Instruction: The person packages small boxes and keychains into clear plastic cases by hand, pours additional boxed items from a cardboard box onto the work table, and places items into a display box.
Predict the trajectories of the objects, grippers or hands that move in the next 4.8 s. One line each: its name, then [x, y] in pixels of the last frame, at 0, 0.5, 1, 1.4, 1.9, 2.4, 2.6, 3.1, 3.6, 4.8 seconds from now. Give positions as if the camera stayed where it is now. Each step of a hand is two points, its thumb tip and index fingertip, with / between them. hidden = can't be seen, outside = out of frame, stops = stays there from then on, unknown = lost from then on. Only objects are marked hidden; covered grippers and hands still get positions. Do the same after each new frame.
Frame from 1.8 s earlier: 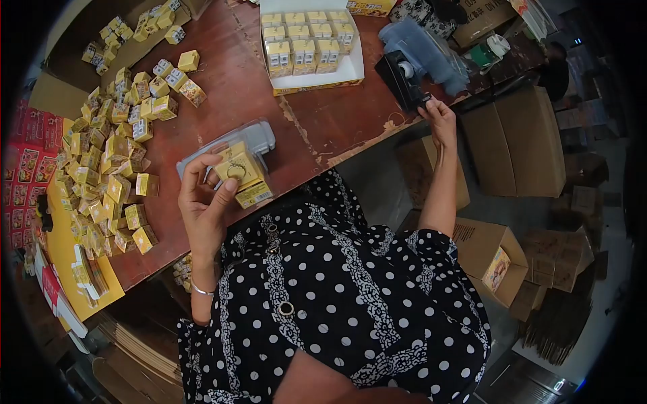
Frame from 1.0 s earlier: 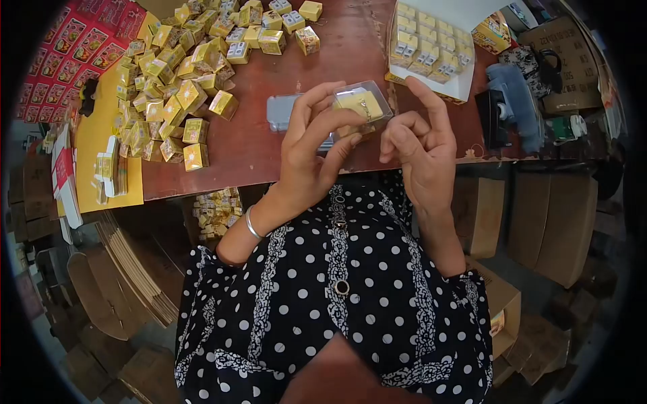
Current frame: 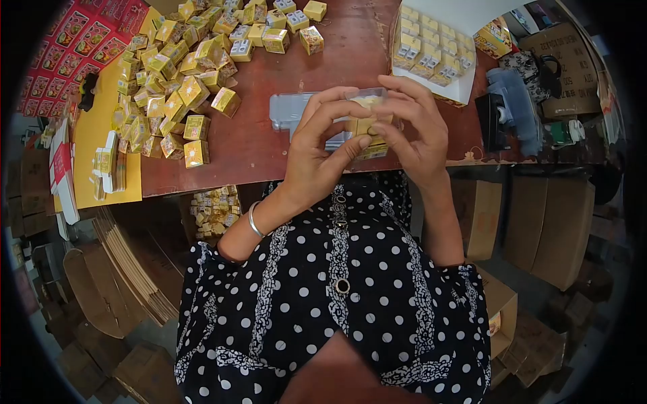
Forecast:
clear plastic case packed with yellow box and keychain: [368, 129] [373, 135] [388, 134] [390, 134] [391, 135] [386, 118] [380, 118] [380, 120] [386, 124] [470, 75]
left hand: [369, 140]/[366, 110] [375, 151]/[373, 107] [380, 157]/[377, 113] [382, 156]/[378, 112] [383, 158]/[379, 115] [377, 142]/[369, 100] [370, 142]/[364, 101] [375, 147]/[357, 107] [380, 147]/[370, 107] [396, 72]/[387, 39]
right hand: [378, 124]/[385, 95] [395, 146]/[403, 87] [511, 136]/[510, 139] [510, 138]/[507, 142] [505, 152]/[502, 155] [446, 139]/[464, 94] [411, 134]/[427, 91] [401, 122]/[433, 88] [463, 111]/[422, 77] [473, 88]/[482, 68]

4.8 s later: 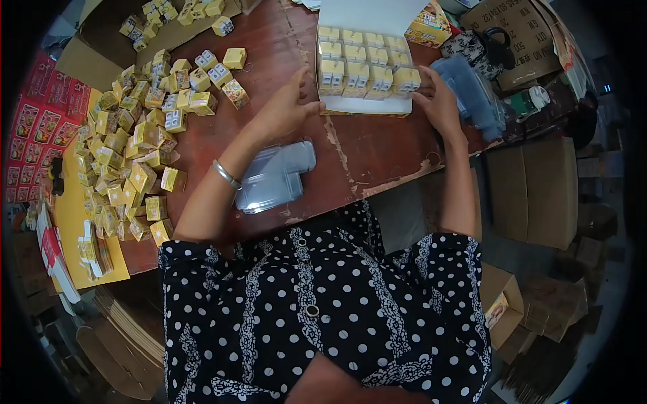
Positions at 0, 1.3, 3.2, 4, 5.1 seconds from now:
clear plastic case packed with yellow box and keychain: [406, 81] hidden hidden hidden [395, 89]
large brown cardboard box: [142, 28] [134, 5] hidden outside hidden
left hand: [321, 108]/[306, 72] [91, 56]/[82, 69] [33, 142]/[31, 136] outside [261, 181]/[250, 145]
right hand: [412, 94]/[418, 69] outside unknown

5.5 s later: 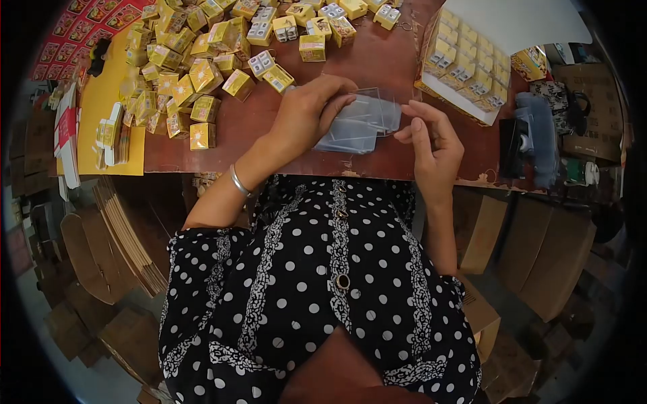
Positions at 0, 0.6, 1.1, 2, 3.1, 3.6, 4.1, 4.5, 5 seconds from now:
clear plastic folding case: [362, 111] [343, 147] [225, 135] [220, 124] [296, 158] [296, 157] [304, 149] [316, 162] [321, 165]
small yellow printed box: [278, 78] [278, 78] [278, 78] [292, 103] [199, 189] [214, 188] [226, 170] [240, 194] [251, 193]
left hand: [351, 105]/[352, 90] [338, 160]/[340, 116] [190, 129]/[209, 106] [216, 138]/[201, 111] [293, 167]/[279, 113] [301, 166]/[278, 108] [299, 154]/[289, 107] [308, 157]/[298, 124] [319, 164]/[314, 116]
right hand: [415, 118]/[410, 104] [365, 167]/[350, 133] [328, 80]/[332, 71] [347, 84]/[360, 89] [321, 132]/[308, 104] [332, 131]/[313, 108] [323, 136]/[325, 95] [333, 143]/[341, 130] [333, 133]/[336, 127]

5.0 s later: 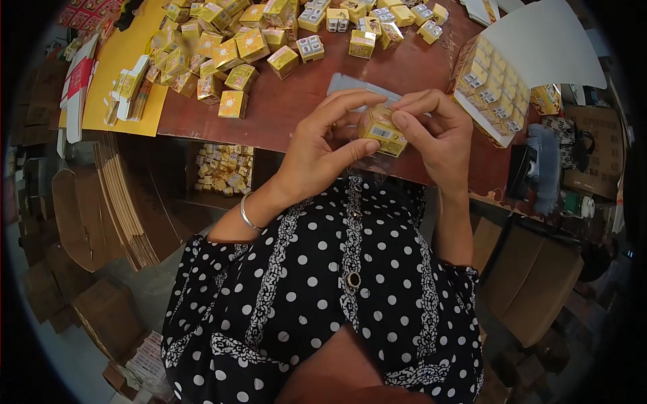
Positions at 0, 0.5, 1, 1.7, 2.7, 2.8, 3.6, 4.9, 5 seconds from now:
clear plastic folding case: [377, 146] [369, 132] [348, 125] [324, 88] [367, 148] [367, 148] [373, 126] [368, 166] [368, 169]
small yellow printed box: [383, 131] [367, 115] [328, 120] [318, 96] [354, 161] [355, 162] [363, 133] [349, 177] [350, 180]
yellow keychain with four white keys: hidden hidden hidden [385, 16] [438, 81] [432, 87] [387, 97] [381, 160] [382, 163]
left hand: [377, 144]/[381, 99] [360, 129]/[361, 99] [339, 144]/[352, 98] [319, 108]/[312, 76] [353, 156]/[366, 114] [354, 158]/[370, 116] [369, 142]/[363, 85] [362, 159]/[379, 127] [363, 161]/[380, 132]
right hand: [395, 118]/[398, 113] [382, 135]/[384, 103] [401, 47]/[399, 41] [393, 33]/[391, 3] [457, 112]/[434, 46] [455, 115]/[428, 50] [407, 99]/[399, 71] [413, 166]/[389, 134] [411, 171]/[387, 138]

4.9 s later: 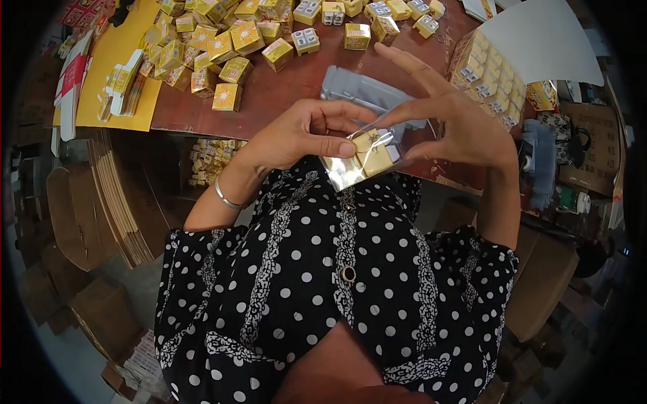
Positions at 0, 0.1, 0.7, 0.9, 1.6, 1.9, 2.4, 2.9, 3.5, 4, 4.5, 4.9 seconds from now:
clear plastic folding case: [364, 158] [364, 161] [368, 152] [360, 127] [373, 142] [374, 141] [387, 126] [377, 111] [382, 131] [371, 136] [373, 141] [404, 127]
small yellow printed box: [346, 168] [346, 171] [353, 158] [349, 137] [365, 150] [365, 150] [378, 138] [372, 126] [376, 152] [366, 157] [366, 158] [398, 148]
yellow keychain with four white keys: [377, 151] [378, 155] [442, 109] [471, 96] [415, 83] [408, 82] [400, 97] [380, 97] [386, 114] [375, 124] [378, 129] [407, 114]
left hand: [359, 150]/[375, 119] [359, 152]/[376, 123] [356, 154]/[376, 118] [340, 135]/[366, 97] [356, 148]/[379, 106] [355, 146]/[378, 105] [369, 143]/[377, 90] [369, 130]/[359, 68] [375, 131]/[375, 84] [375, 138]/[374, 89] [370, 131]/[377, 105] [400, 126]/[404, 92]
right hand: [410, 158]/[386, 124] [408, 163]/[383, 129] [467, 134]/[441, 87] [494, 120]/[465, 64] [443, 103]/[416, 44] [438, 101]/[413, 48] [434, 97]/[405, 64] [411, 67]/[406, 36] [394, 120]/[399, 105] [392, 119]/[399, 106] [398, 124]/[394, 117] [424, 122]/[439, 94]

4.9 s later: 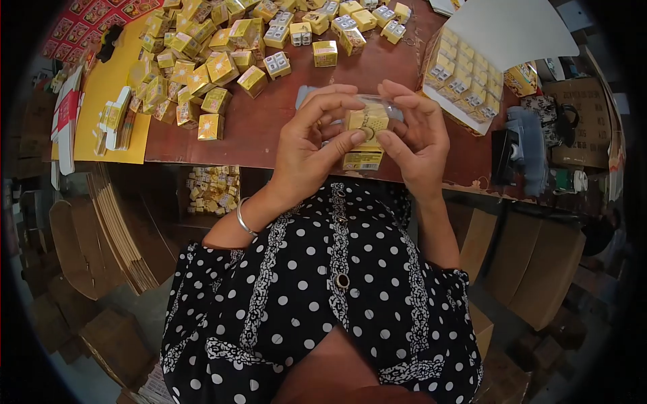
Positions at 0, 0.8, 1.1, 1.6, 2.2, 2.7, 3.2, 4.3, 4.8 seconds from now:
clear plastic folding case: [365, 136] [381, 141] [384, 149] [398, 159] [408, 165] [412, 150] [404, 135] [408, 144] [398, 160]
small yellow printed box: [362, 158] [377, 159] [379, 167] [393, 177] [402, 183] [405, 172] hidden [409, 169] [404, 156]
yellow keychain with four white keys: [367, 123] [383, 131] [386, 138] [402, 149] [411, 156] [415, 142] [408, 133] [407, 137] [385, 172]
left hand: [361, 136]/[360, 103] [372, 140]/[374, 118] [375, 147]/[375, 126] [392, 156]/[392, 137] [401, 161]/[402, 141] [403, 154]/[405, 129] [398, 158]/[406, 152] [406, 155]/[404, 109] [382, 173]/[397, 138]
right hand: [386, 128]/[397, 98] [480, 127]/[485, 111] [537, 170]/[534, 171] [513, 174]/[510, 176] [514, 188]/[510, 188] [531, 188]/[529, 188] [426, 158]/[446, 117] [413, 167]/[420, 122] [536, 174]/[533, 172]

